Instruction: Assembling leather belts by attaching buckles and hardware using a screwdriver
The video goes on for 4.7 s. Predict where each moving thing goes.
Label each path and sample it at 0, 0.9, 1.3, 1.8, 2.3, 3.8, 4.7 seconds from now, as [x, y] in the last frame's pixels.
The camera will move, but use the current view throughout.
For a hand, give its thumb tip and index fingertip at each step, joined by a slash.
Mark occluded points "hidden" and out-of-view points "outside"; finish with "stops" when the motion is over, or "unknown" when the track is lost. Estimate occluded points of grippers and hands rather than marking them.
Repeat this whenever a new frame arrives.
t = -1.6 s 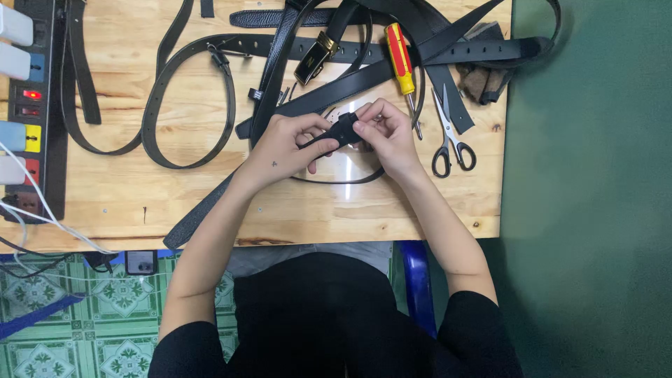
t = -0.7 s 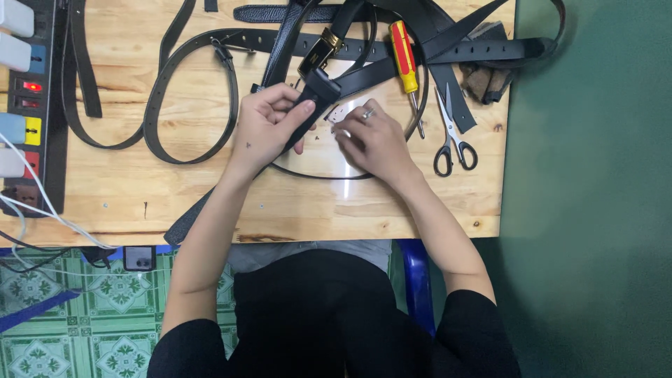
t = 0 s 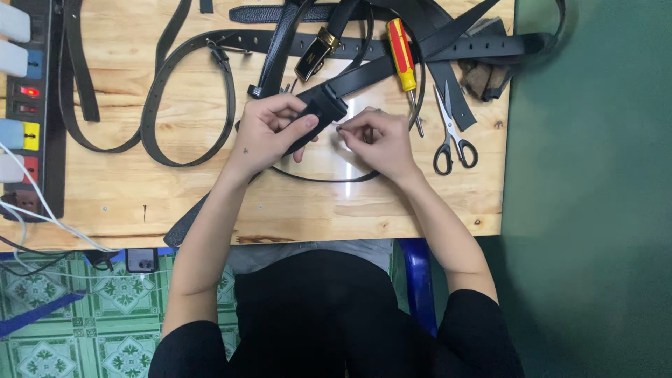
black leather belt with folded end: [319, 109] [344, 147] [343, 145] [342, 143] [342, 146] [353, 151] [347, 150]
left hand: [315, 120]/[316, 122] [335, 155]/[335, 155] [331, 153]/[333, 154] [331, 152]/[331, 152] [333, 150]/[337, 149] [335, 144]/[343, 139] [345, 151]/[346, 139]
right hand: [340, 131]/[340, 129] [340, 148]/[347, 125] [347, 147]/[351, 120] [347, 148]/[353, 120] [349, 150]/[350, 106] [350, 146]/[352, 147] [351, 147]/[349, 142]

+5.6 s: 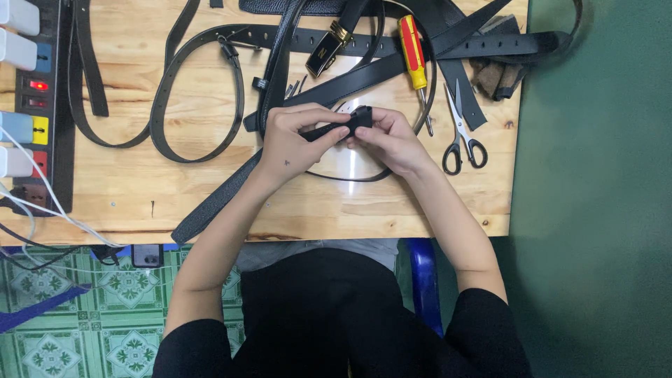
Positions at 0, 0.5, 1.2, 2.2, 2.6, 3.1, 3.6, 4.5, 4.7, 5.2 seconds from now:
black leather belt with folded end: [351, 123] [351, 121] [350, 124] [352, 124] [351, 125] [311, 91] [324, 103] [335, 110] stops
left hand: [344, 125]/[351, 115] [342, 126]/[350, 110] [337, 132]/[345, 116] [338, 132]/[345, 117] [344, 130]/[351, 120] [311, 95]/[306, 98] [324, 110]/[326, 103] [332, 119]/[334, 112] stops
right hand: [352, 132]/[347, 122] [348, 132]/[346, 123] [349, 136]/[347, 131] [350, 134]/[348, 132] [354, 134]/[353, 123] [418, 88]/[412, 89] [330, 141]/[322, 136] [332, 154]/[334, 152] [334, 153]/[337, 150] [332, 151]/[339, 149]

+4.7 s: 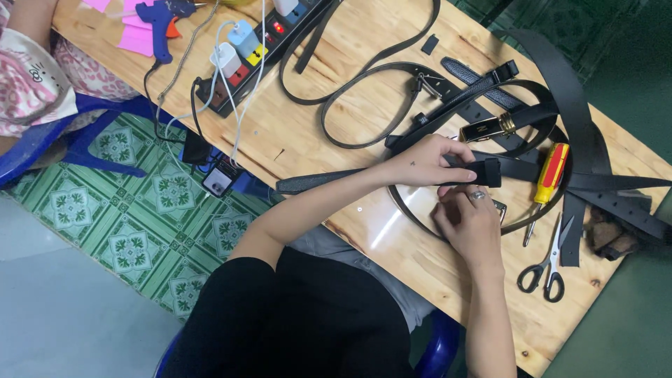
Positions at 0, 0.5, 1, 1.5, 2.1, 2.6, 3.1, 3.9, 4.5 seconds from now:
black leather belt with folded end: [479, 172] [478, 173] [478, 174] [479, 174] [490, 180] [488, 163] [490, 161] [494, 164] [486, 170]
left hand: [473, 178]/[475, 175] [469, 180]/[475, 174] [470, 181]/[475, 175] [472, 181]/[474, 170] [481, 187]/[488, 179] [482, 172]/[487, 165] [483, 171]/[484, 164] [488, 172]/[491, 166] [479, 174]/[486, 171]
right hand: [441, 203]/[446, 203] [440, 201]/[447, 203] [438, 199]/[447, 200] [455, 197]/[455, 197] [461, 202]/[464, 199] [480, 195]/[479, 196] [496, 190]/[496, 193] [465, 199]/[463, 200] [467, 204]/[466, 206]

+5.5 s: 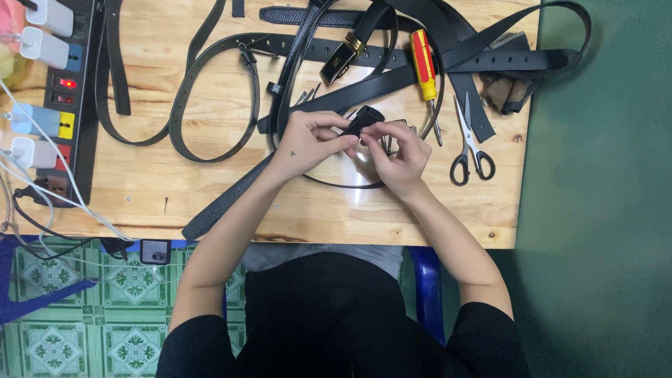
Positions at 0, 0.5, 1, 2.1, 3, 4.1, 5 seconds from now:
black leather belt with folded end: [361, 122] [363, 122] [362, 123] [353, 122] [349, 111] [313, 84] [322, 87]
yellow and red screwdriver: [425, 78] [425, 78] [425, 78] [426, 76] [434, 71] [423, 119] [419, 120]
small metal screw: [360, 135] [359, 136] [361, 138] hidden hidden [317, 94] [324, 97]
left hand: [353, 141]/[357, 126] [355, 142]/[360, 129] [355, 141]/[360, 129] [350, 129]/[348, 131] [347, 122]/[346, 121] [316, 94]/[314, 95] [318, 99]/[316, 100]
right hand: [363, 133]/[375, 126] [362, 132]/[377, 124] [367, 129]/[379, 116] [427, 91]/[433, 74] [432, 83]/[445, 63] [455, 127]/[447, 111] [450, 131]/[446, 115]

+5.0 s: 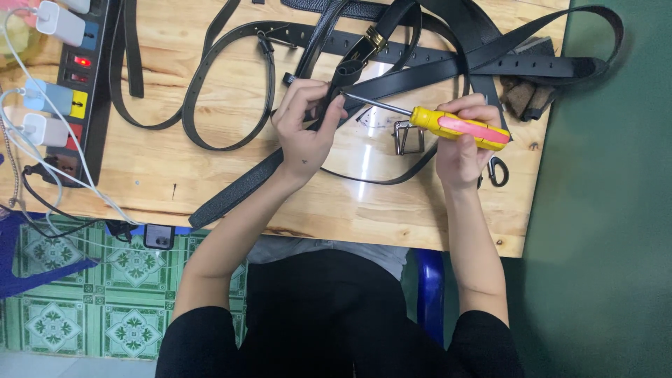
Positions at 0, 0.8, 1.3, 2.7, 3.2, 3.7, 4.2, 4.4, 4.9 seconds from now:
black leather belt with folded end: [342, 82] [337, 78] [315, 68] [319, 69] [324, 69] stops
yellow and red screwdriver: [436, 122] [428, 127] [404, 123] [382, 128] [383, 122] [376, 133] [379, 131] stops
left hand: [337, 94]/[336, 95] [334, 92]/[333, 93] [312, 85]/[312, 84] [311, 81]/[308, 69] [316, 80]/[315, 68] [319, 87]/[319, 68] [322, 87]/[321, 70] [318, 85]/[318, 70] [316, 83]/[313, 68]
right hand: [469, 135]/[466, 118] [447, 146]/[452, 127] [405, 139]/[418, 137] [383, 144]/[387, 131] [390, 135]/[398, 119] [368, 143]/[382, 126] [377, 138]/[385, 120] [376, 141]/[383, 123] [379, 143]/[389, 124]

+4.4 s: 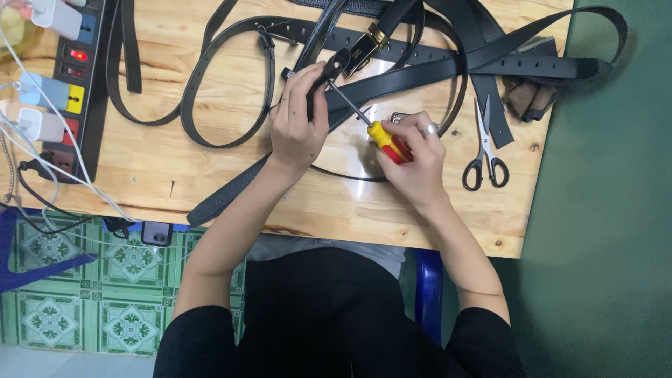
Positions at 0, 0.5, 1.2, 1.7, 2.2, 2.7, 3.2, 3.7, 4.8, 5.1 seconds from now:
black leather belt with folded end: [331, 70] [328, 67] [331, 67] [332, 69] [327, 67] [329, 66] [327, 63] stops
right hand: [378, 141]/[384, 123] [380, 143]/[391, 124] [380, 133]/[394, 116] [367, 165]/[380, 140] [366, 155]/[385, 134] [372, 145]/[371, 138] [387, 130]/[375, 131] [371, 147]/[376, 127] [388, 129]/[381, 136] [375, 140]/[393, 132]

